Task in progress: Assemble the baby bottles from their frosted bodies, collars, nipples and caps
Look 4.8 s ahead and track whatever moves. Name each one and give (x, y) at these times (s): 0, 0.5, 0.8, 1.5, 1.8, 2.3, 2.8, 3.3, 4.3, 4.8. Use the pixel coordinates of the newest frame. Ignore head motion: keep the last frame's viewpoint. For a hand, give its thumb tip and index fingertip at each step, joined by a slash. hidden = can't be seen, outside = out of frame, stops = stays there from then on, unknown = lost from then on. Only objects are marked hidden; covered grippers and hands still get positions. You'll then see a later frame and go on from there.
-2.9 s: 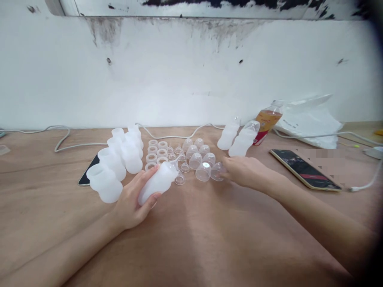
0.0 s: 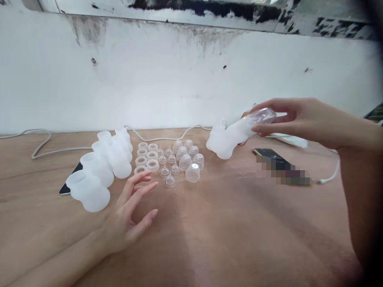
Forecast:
frosted bottle with collar and nipple: (233, 136) (237, 148) (238, 154) stops
clear dome cap: (263, 119) (255, 131) (251, 137) stops
translucent collar ring: (140, 171) (140, 171) (140, 171) (140, 171) (140, 171) (144, 184) (144, 189) (143, 188) (154, 188) (154, 190)
clear silicone nipple: (170, 181) (170, 181) (170, 181) (170, 181) (170, 181) (167, 181) (168, 185) (169, 189) (160, 185) (156, 189)
left hand: (152, 206)/(160, 185) (145, 201)/(163, 190) (144, 204)/(162, 194) unknown

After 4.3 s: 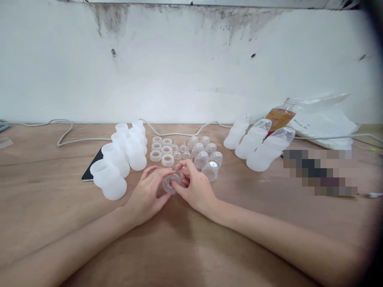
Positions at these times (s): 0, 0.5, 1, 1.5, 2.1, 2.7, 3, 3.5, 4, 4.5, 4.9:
clear silicone nipple: (176, 181) (172, 184) (174, 186) (173, 181) (168, 178) (170, 188) (172, 195) (171, 184) stops
left hand: (170, 190)/(176, 176) (171, 190)/(176, 173) (167, 185)/(168, 182) (164, 189)/(166, 186) (164, 184)/(160, 184) (168, 187)/(165, 187) (169, 189)/(168, 189) (167, 188)/(166, 189) (164, 189)/(164, 186) (166, 192)/(165, 188) (167, 191)/(165, 190)
right hand: (174, 182)/(178, 174) (173, 178)/(172, 176) (173, 184)/(172, 181) (178, 192)/(174, 177) (174, 188)/(169, 181) (176, 188)/(171, 183) (175, 190)/(171, 185) (176, 190)/(171, 184) stops

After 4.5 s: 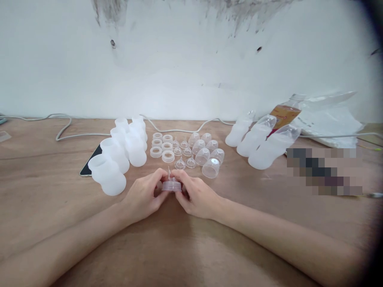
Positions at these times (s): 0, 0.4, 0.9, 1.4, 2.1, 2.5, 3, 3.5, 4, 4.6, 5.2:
frosted bottle body: (109, 177) (109, 177) (109, 177) (109, 177) (109, 177) (109, 177) (151, 168) (160, 175) (163, 183) (164, 183) (161, 179)
translucent collar ring: (172, 186) (171, 186) (171, 180) (173, 181) (171, 182) (182, 178) (189, 170) (190, 166) (184, 176) stops
clear silicone nipple: (171, 179) (170, 179) (171, 184) (174, 185) (176, 171) (186, 169) (193, 167) (195, 163) (193, 174) (195, 178) (195, 178)
left hand: (167, 188)/(165, 184) (168, 187)/(166, 186) (165, 182)/(166, 179) (168, 184)/(168, 180) (165, 182)/(168, 178) (118, 176)/(77, 148) (155, 177)/(151, 153) (163, 183)/(164, 163) (170, 186)/(175, 173) (168, 191)/(168, 176) (162, 186)/(161, 173)
right hand: (179, 190)/(169, 178) (177, 189)/(170, 179) (172, 183)/(170, 177) (176, 180)/(168, 178) (172, 178)/(173, 160) (187, 174)/(182, 160) (196, 162)/(190, 168) (195, 167)/(193, 159) (186, 189)/(186, 166) (184, 191)/(178, 167) (183, 190)/(176, 167)

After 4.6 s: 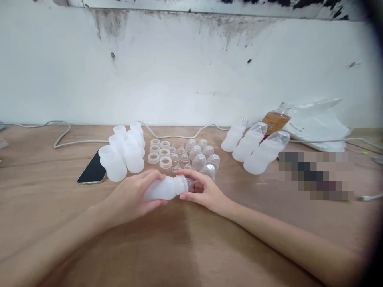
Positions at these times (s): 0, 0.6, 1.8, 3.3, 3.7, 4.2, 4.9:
frosted bottle body: (160, 190) (158, 186) (158, 188) (155, 183) (150, 176) (150, 177) (155, 182)
translucent collar ring: (183, 185) (182, 185) (185, 186) (174, 172) (166, 162) (167, 164) (174, 172)
clear silicone nipple: (191, 185) (191, 184) (194, 186) (182, 167) (173, 155) (174, 158) (183, 169)
clear dome cap: (208, 171) (208, 171) (208, 171) (208, 173) (191, 173) (187, 175) (188, 168)
left hand: (165, 198)/(164, 183) (159, 193)/(158, 180) (154, 196)/(157, 172) (156, 193)/(152, 177) (151, 183)/(146, 170) (152, 182)/(150, 168) (155, 188)/(155, 172)
right hand: (180, 198)/(174, 174) (179, 197)/(173, 174) (181, 199)/(175, 175) (203, 168)/(206, 162) (195, 170)/(193, 169) (196, 167)/(188, 173) (192, 172)/(188, 158)

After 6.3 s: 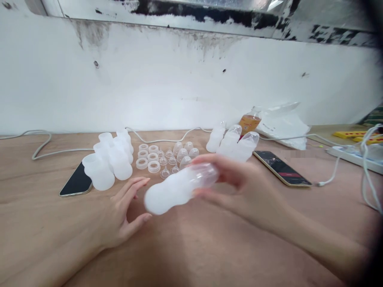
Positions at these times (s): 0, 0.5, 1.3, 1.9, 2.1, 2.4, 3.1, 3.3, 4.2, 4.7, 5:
frosted bottle body: (169, 194) (254, 172) (249, 167) stops
clear dome cap: (203, 175) (273, 153) (266, 150) stops
translucent collar ring: (154, 167) (154, 167) (154, 167) (154, 167) (154, 167) (154, 167) (154, 166) (151, 179) (151, 177) (154, 182) (154, 180)
left hand: (148, 210)/(151, 181) (148, 199)/(155, 196) (150, 203)/(156, 193) (153, 223)/(159, 188) unknown
right hand: (197, 191)/(193, 166) (256, 154)/(274, 155) (242, 153)/(253, 127) (165, 215)/(156, 190) (165, 216)/(156, 190) unknown

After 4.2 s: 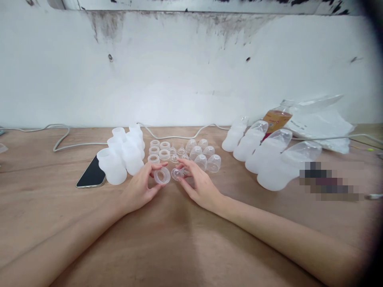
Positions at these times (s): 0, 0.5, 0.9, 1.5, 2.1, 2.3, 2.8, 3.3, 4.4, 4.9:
translucent collar ring: (162, 175) (165, 180) (166, 179) (169, 183) (168, 179) (172, 179) (172, 185) stops
clear silicone nipple: (178, 173) (183, 171) (181, 175) (172, 183) (169, 178) (172, 181) (172, 177) (170, 180) (172, 190) (172, 192)
left hand: (164, 183)/(162, 170) (164, 190)/(168, 172) (164, 188)/(168, 171) (168, 191)/(170, 172) (169, 187)/(171, 168) (167, 186)/(168, 177) (163, 187)/(169, 183) (161, 187)/(164, 186) (168, 185)/(172, 178) (168, 186)/(172, 181)
right hand: (182, 178)/(176, 161) (183, 175)/(182, 159) (180, 179)/(175, 175) (175, 191)/(167, 180) (170, 182)/(166, 175) (175, 183)/(169, 176) (179, 188)/(171, 178) (176, 188)/(169, 180) (173, 187)/(165, 176) (175, 186)/(168, 184)

